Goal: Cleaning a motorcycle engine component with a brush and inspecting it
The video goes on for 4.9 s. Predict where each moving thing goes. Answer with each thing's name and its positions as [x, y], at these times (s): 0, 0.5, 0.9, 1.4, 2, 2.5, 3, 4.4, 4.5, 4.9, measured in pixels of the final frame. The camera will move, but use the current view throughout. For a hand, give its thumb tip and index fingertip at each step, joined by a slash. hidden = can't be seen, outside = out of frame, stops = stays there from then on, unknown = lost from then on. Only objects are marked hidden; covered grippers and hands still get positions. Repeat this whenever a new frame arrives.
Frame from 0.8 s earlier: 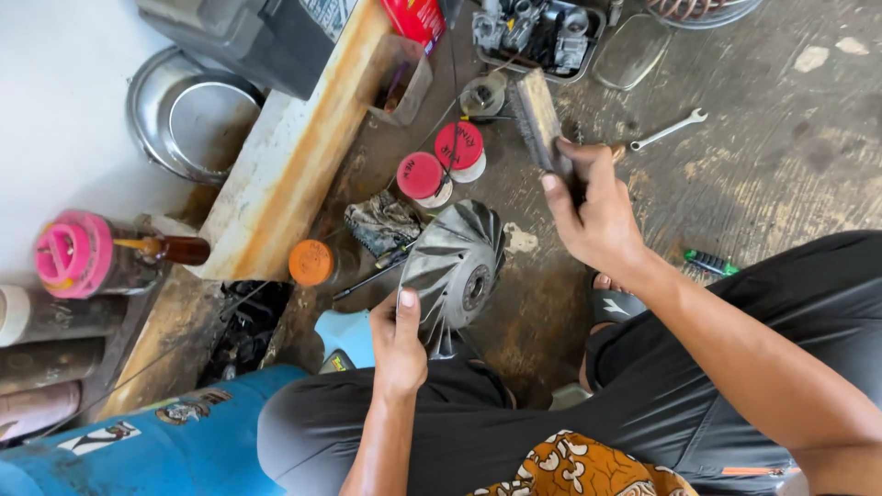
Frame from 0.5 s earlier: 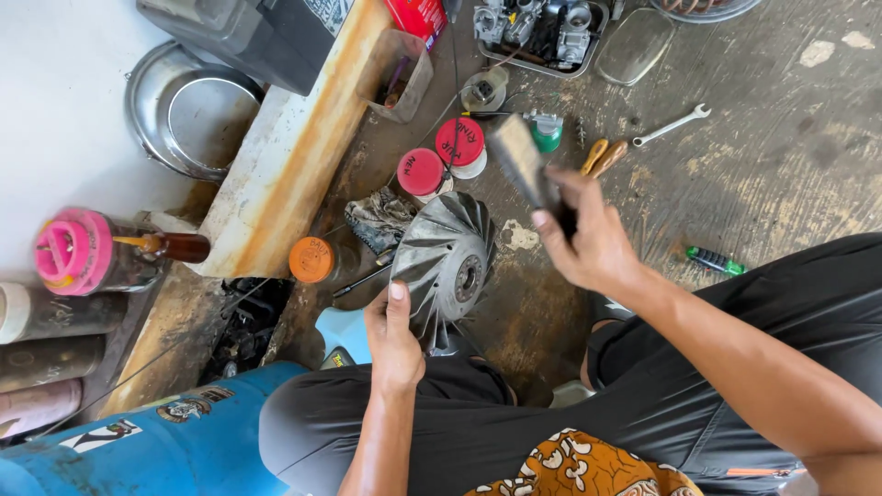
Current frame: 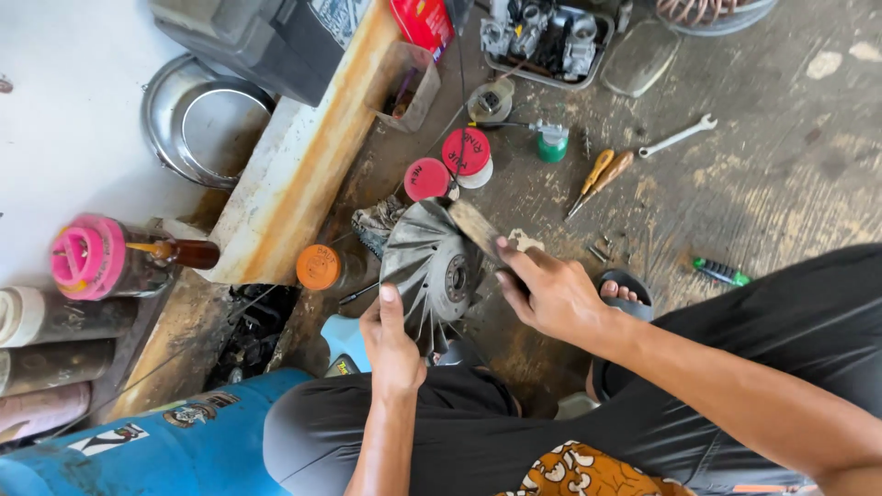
finned metal pulley disc: [433, 276] [443, 276] [447, 287] [451, 286] [492, 304] [450, 294] [435, 279] [455, 285] [460, 285] [459, 292]
wooden wire brush: [492, 245] [493, 241] [537, 193] [519, 224] [523, 209] [494, 257] [490, 251] [526, 210] [529, 203] [495, 235]
left hand: [390, 275]/[419, 312] [403, 276]/[421, 318] [379, 290]/[415, 298] [376, 305]/[411, 289] [436, 297]/[456, 297] [402, 282]/[438, 293] [379, 282]/[400, 289] [374, 296]/[415, 281] [381, 299]/[419, 284] [426, 289]/[425, 287]
right hand: [500, 267]/[495, 246] [502, 266]/[499, 247] [541, 195]/[542, 172] [523, 219]/[523, 198] [523, 212]/[533, 177] [503, 282]/[503, 255] [498, 278]/[499, 257] [530, 215]/[531, 188] [535, 212]/[537, 182] [510, 256]/[508, 228]

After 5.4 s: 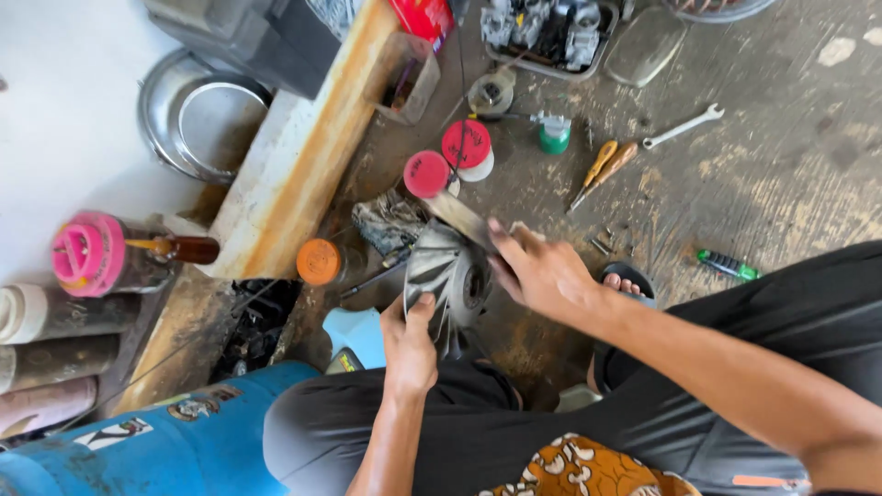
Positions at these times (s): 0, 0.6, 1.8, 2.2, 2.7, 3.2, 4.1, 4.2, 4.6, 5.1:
finned metal pulley disc: [449, 284] [456, 282] [461, 290] [464, 286] [455, 279] [443, 284] [427, 278] [430, 273] [449, 275] [475, 252]
wooden wire brush: [480, 234] [481, 224] [488, 205] [527, 214] [524, 180] [489, 238] [521, 284] [516, 281] hidden hidden
left hand: [427, 292]/[438, 292] [430, 286]/[442, 289] [444, 291]/[449, 304] [429, 297]/[438, 307] [410, 302]/[423, 302] [420, 302]/[428, 295] [377, 285]/[394, 288] [374, 284]/[395, 288] [366, 288]/[398, 275] [389, 240]/[419, 233]
right hand: [496, 265]/[492, 238] [499, 254]/[493, 224] [504, 224]/[507, 199] [525, 202]/[527, 188] [527, 201]/[534, 175] [500, 261]/[497, 223] [532, 284]/[526, 264] [533, 281]/[527, 263] [535, 195]/[501, 214] [529, 196]/[517, 213]

